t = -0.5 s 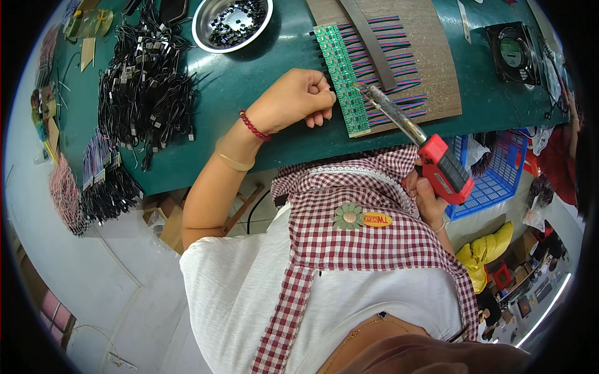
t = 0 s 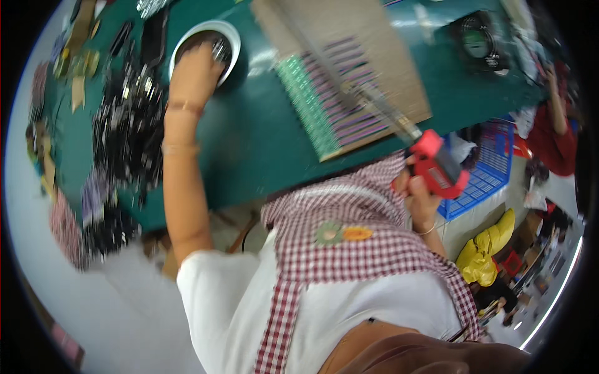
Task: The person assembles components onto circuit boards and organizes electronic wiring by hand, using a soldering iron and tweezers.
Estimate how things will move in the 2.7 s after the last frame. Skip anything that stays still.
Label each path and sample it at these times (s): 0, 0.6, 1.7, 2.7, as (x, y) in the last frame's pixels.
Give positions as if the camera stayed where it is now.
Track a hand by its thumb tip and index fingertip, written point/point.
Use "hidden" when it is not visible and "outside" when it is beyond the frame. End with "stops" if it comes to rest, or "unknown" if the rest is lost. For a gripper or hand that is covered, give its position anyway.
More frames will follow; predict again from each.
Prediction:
red soldering gun: (431, 155) (396, 135) (363, 89) (344, 128)
small black electronic component: hidden hidden (325, 138) (327, 161)
left hand: (218, 62)/(210, 52) (199, 68)/(195, 70) (327, 147)/(321, 131) (320, 166)/(316, 164)
right hand: (409, 178)/(407, 160) (387, 166)/(390, 147) (337, 141)/(340, 127) (331, 171)/(337, 141)

